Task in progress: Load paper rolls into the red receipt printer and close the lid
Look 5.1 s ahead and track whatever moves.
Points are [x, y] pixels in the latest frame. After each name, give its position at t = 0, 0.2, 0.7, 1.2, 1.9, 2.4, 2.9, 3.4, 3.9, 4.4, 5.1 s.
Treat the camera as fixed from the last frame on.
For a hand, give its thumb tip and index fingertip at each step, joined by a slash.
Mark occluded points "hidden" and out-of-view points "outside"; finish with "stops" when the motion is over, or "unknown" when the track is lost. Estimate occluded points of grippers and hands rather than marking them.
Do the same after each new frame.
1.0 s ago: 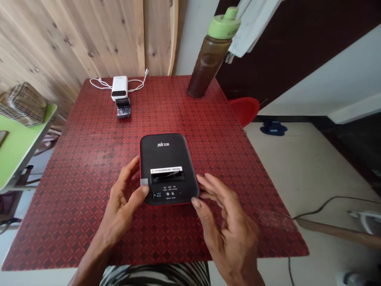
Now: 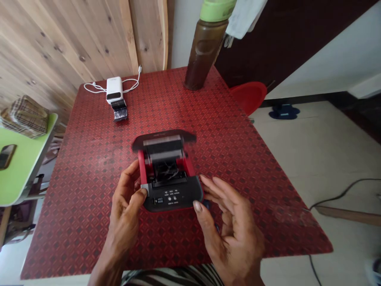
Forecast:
red and black receipt printer with hinged lid: [169, 173] [169, 172] [162, 167] stops
black paper roll with white end: [166, 169] [166, 169] [159, 163] [157, 164] [201, 148] [194, 151] stops
black paper roll with white end: hidden hidden hidden hidden [202, 185] [202, 185] [219, 179] [162, 166] [163, 164] [160, 164] [161, 167]
left hand: [145, 182]/[140, 161] [144, 184]/[139, 162] [143, 186]/[140, 162] [143, 186]/[140, 162] [141, 185]/[137, 162] [142, 184]/[139, 162] [142, 186]/[139, 162] [143, 186]/[140, 162] [143, 186]/[140, 162] [143, 185]/[141, 163] [136, 179]/[134, 157]
right hand: [198, 201]/[210, 178] [201, 198]/[211, 177] [159, 160]/[153, 161] [161, 157]/[153, 158] [197, 151]/[199, 145] [209, 171]/[203, 160] [215, 184]/[210, 174] [166, 165]/[159, 168] [167, 160]/[163, 166] [170, 172]/[160, 183] [173, 171]/[169, 183]

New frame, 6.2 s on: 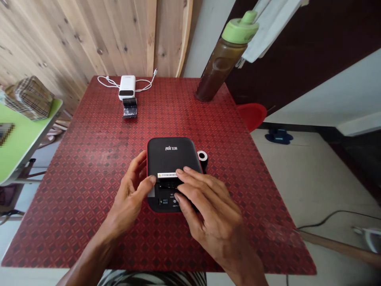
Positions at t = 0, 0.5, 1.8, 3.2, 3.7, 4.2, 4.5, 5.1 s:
black paper roll with white end: [202, 159] [202, 159] [202, 159] [202, 159] [202, 159] [202, 159] [207, 157] [170, 167]
black paper roll with white end: hidden hidden [168, 171] [246, 181] [206, 199] stops
left hand: [157, 171]/[150, 152] [151, 178]/[149, 158] [152, 181]/[150, 159] [147, 182]/[147, 161] [146, 181]/[146, 161] [147, 182]/[146, 161] [147, 182]/[147, 161] [150, 182]/[149, 163]
right hand: [181, 190]/[175, 190] [200, 198]/[203, 182] [193, 207]/[202, 188] [231, 186]/[235, 171] [205, 204]/[199, 190] [227, 172]/[225, 162] [202, 160]/[202, 151] [184, 170]/[169, 173]

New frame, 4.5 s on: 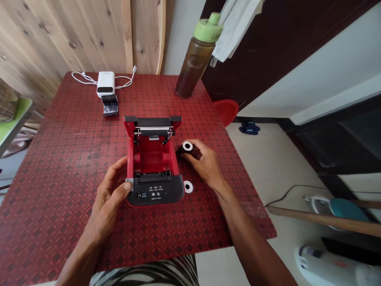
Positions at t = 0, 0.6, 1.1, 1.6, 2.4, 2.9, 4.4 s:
black paper roll with white end: [186, 149] [152, 160] [150, 160] [144, 160] hidden hidden [151, 163]
left hand: [130, 178]/[130, 158] [132, 178]/[131, 159] [132, 178]/[132, 159] [132, 176]/[132, 159] [135, 161]/[129, 142] [138, 169]/[134, 146] [132, 179]/[129, 156]
right hand: [183, 153]/[182, 144] [165, 162]/[151, 167] [154, 158]/[146, 162] [162, 171]/[142, 171] [167, 184]/[156, 186] [163, 184]/[156, 185] [184, 176]/[176, 167]

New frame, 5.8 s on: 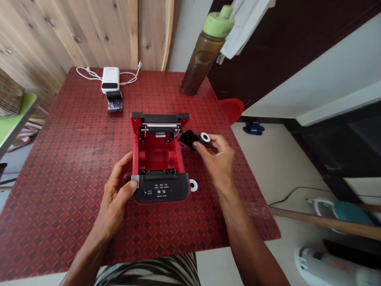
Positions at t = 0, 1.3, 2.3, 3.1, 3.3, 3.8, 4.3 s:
black paper roll with white end: [199, 140] [189, 147] stops
black paper roll with white end: [193, 185] [219, 183] [157, 161] [154, 161] [153, 161] [154, 162] hidden
left hand: [134, 177]/[132, 154] [134, 177]/[133, 154] [137, 176]/[135, 155] [137, 176]/[136, 156] [137, 175]/[135, 156] [123, 134]/[128, 124] [141, 152]/[135, 133]
right hand: [192, 142]/[198, 139] [209, 190]/[209, 177] [158, 158]/[152, 156] [159, 166]/[151, 173] [156, 164]/[154, 175] [168, 171]/[162, 182] [177, 179]/[168, 184]

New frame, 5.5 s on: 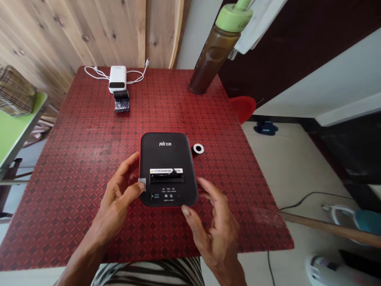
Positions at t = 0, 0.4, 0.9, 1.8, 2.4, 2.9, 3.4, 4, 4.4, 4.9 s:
black paper roll with white end: [198, 149] [198, 149] [198, 149] [198, 149] [198, 149] [198, 149] [198, 149] [208, 149] [180, 166] [160, 158]
black paper roll with white end: hidden hidden [163, 156] [160, 157] [174, 158] [197, 180] stops
right hand: [187, 201]/[199, 178] [183, 202]/[195, 178] [194, 174]/[184, 165] [164, 154]/[157, 153] [179, 164]/[171, 158] [195, 187]/[190, 176] [209, 183]/[200, 170] [201, 153]/[204, 147] [188, 171]/[178, 166] [167, 155]/[160, 159]

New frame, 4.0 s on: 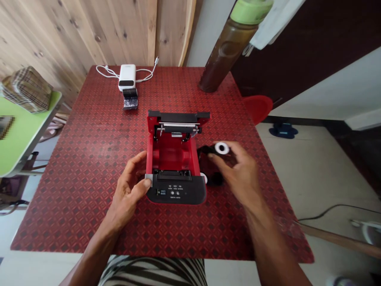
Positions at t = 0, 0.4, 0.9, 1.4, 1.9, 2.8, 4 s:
black paper roll with white end: [218, 149] [188, 163] [168, 155] [170, 159] [172, 160] hidden hidden
left hand: [150, 175]/[149, 153] [151, 174]/[149, 153] [151, 176]/[150, 153] [151, 175]/[149, 153] [141, 141]/[138, 121] [152, 159]/[155, 153] [151, 169]/[150, 144]
right hand: [210, 152]/[213, 146] [196, 169]/[186, 162] [174, 152]/[167, 157] [186, 155]/[159, 157] [183, 172]/[176, 183] [190, 184]/[182, 185] [213, 198]/[214, 182]

